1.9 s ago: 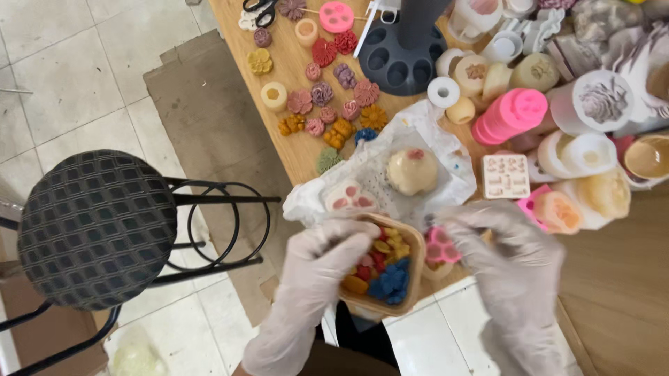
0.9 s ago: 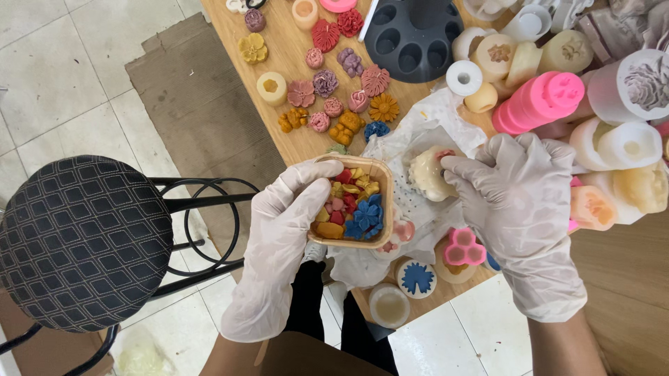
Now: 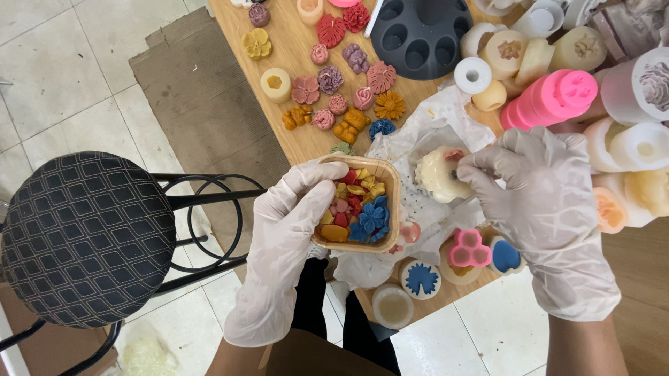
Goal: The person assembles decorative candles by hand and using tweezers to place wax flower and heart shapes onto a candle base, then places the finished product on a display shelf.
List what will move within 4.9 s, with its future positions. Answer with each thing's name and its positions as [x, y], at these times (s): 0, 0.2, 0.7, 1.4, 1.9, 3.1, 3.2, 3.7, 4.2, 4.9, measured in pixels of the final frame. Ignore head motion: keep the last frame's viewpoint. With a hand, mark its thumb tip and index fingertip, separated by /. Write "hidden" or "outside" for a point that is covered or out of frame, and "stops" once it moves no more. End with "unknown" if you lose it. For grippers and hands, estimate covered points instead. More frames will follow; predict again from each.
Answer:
square tan tub of wax shapes: [354, 204] [352, 203] [351, 202] [354, 203] [357, 204] [411, 299] [413, 303] [437, 322] [434, 316] [379, 269]
tiny silver-grey bead: [455, 173] [453, 174] [453, 174] [455, 179] [449, 178] [448, 192] stops
small yellow wax decoration: hidden hidden hidden hidden hidden hidden hidden [447, 340] [475, 321] [518, 247]
left hand: [329, 187]/[341, 176] [329, 185]/[339, 176] [325, 184]/[338, 175] [330, 187]/[342, 178] [333, 187]/[345, 176] [383, 314]/[374, 246] [380, 317]/[372, 248] [405, 333]/[395, 259] [403, 323]/[393, 259] [346, 276]/[336, 229]
right hand: [463, 173]/[472, 170] [460, 174]/[469, 169] [469, 183]/[476, 175] [467, 186]/[472, 180] [462, 181]/[462, 166] [430, 335]/[428, 295] [438, 337]/[433, 299] [433, 315]/[450, 297] [465, 292]/[483, 246] [516, 232]/[525, 212]

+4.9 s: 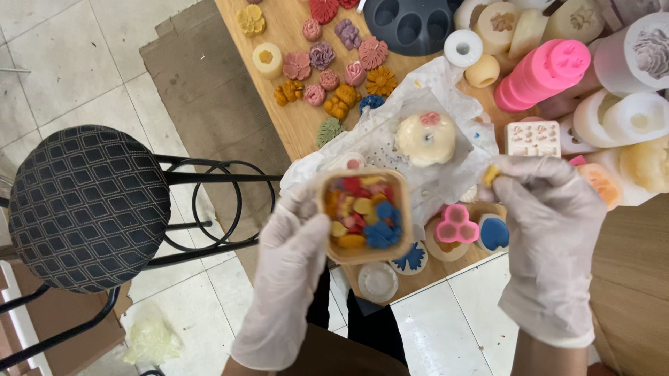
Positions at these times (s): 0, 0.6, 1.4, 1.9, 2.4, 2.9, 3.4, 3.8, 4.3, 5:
square tan tub of wax shapes: [364, 216] [346, 183] [352, 186] [350, 187] [353, 188] [361, 187] [372, 190] [406, 204] [402, 217] [412, 219]
small yellow wax decoration: [490, 174] [493, 100] [448, 110] [439, 112] [435, 124] stops
left hand: [330, 220]/[324, 179] [302, 182]/[303, 149] [310, 188]/[310, 152] [310, 187]/[310, 152] [312, 189]/[312, 151] [319, 187]/[321, 151] [333, 190]/[329, 151] [364, 201]/[364, 155] [366, 213]/[371, 171] [376, 220]/[370, 170]
right hand: [499, 182]/[509, 161] [487, 130]/[493, 119] [471, 129]/[480, 131] [466, 133]/[482, 134] [492, 159]/[479, 123] [492, 183]/[472, 128] [504, 163]/[509, 129] [438, 209]/[430, 182] [426, 214]/[412, 206] [414, 246]/[401, 234]

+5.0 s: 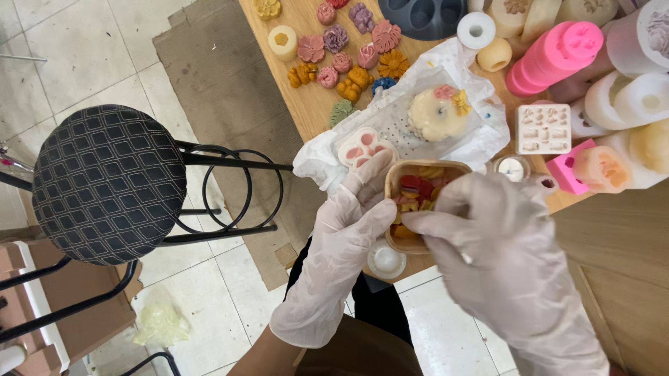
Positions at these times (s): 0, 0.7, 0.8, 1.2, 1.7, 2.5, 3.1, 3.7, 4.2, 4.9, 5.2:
square tan tub of wax shapes: [428, 206] [430, 212] [431, 211] [432, 212] [433, 215] [466, 215] [534, 113] [575, 97] [644, 92] outside outside
left hand: [392, 206]/[384, 159] [395, 211]/[390, 160] [395, 210]/[388, 159] [398, 214]/[389, 162] [395, 213]/[390, 163] [422, 212]/[423, 164] outside outside unknown
right hand: [430, 232]/[418, 220] [433, 221]/[424, 201] [451, 213]/[438, 189] [433, 230]/[436, 202] [496, 216]/[519, 169] [507, 221]/[519, 163] [569, 91]/[587, 64] [635, 103]/[653, 79] unknown

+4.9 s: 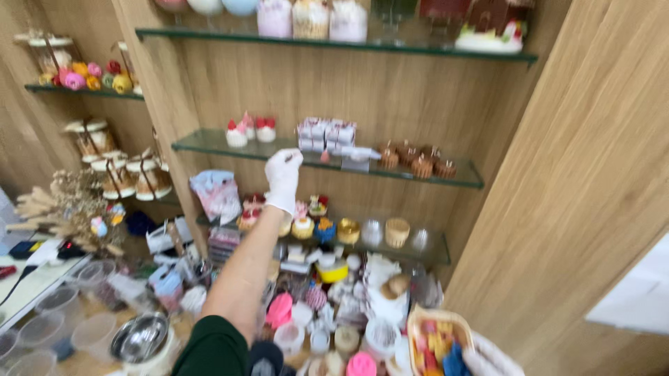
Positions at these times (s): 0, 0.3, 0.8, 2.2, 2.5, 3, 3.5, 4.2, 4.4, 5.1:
square tan tub of wax shapes: [441, 346] [421, 322] [473, 365] outside outside outside outside outside outside outside
pink wax strawberry: [298, 156] [272, 222] outside outside outside outside stops
left hand: [300, 158]/[298, 154] [273, 230]/[273, 217] outside outside outside outside outside outside outside outside
right hand: [468, 341]/[458, 325] [449, 328]/[436, 315] [498, 367]/[478, 352] outside outside outside outside outside outside outside

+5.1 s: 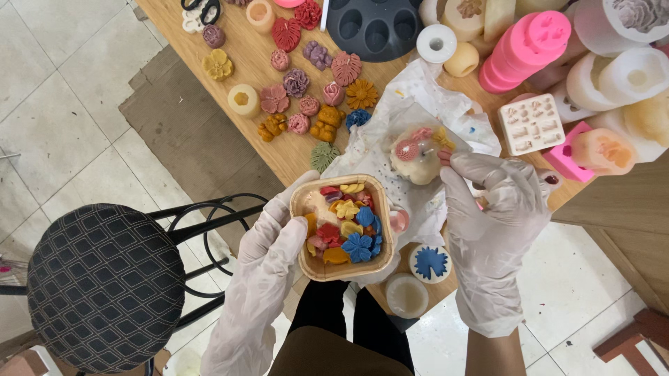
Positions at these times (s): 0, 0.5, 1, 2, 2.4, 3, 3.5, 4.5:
square tan tub of wax shapes: [342, 227] [339, 216] [338, 215] [406, 242] [433, 263] [456, 281] [414, 262] [125, 27]
left hand: [300, 220]/[310, 185] [301, 207]/[312, 171] [300, 205]/[311, 172] [372, 243]/[369, 194] [403, 270]/[393, 220] [431, 290]/[424, 232] [371, 263]/[369, 209] [76, 26]/[91, 11]
right hand: [445, 172]/[459, 173] [435, 163]/[442, 158] [470, 197]/[461, 160] [488, 250]/[502, 238] [471, 282]/[456, 251] [461, 269]/[472, 251] [529, 263]/[537, 244] [236, 54]/[237, 36]

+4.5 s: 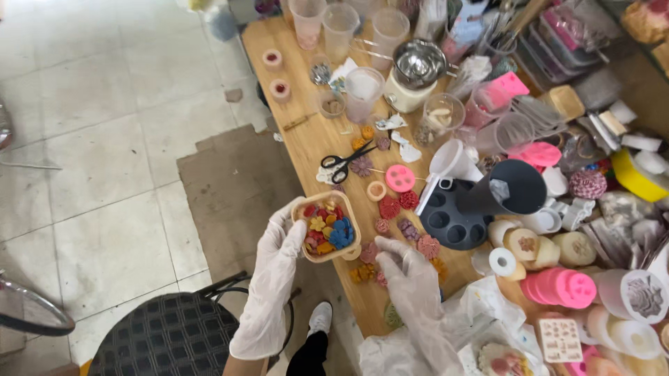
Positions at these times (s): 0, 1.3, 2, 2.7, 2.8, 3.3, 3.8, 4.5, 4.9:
square tan tub of wax shapes: [326, 226] [333, 174] [445, 360] outside outside outside outside outside outside
black tweezers: hidden [416, 170] outside outside outside outside outside outside outside
left hand: [301, 223]/[302, 204] [315, 165]/[319, 158] [425, 349]/[429, 314] outside outside outside outside outside outside
right hand: [383, 254]/[382, 236] [418, 179]/[422, 168] outside outside outside outside outside outside outside

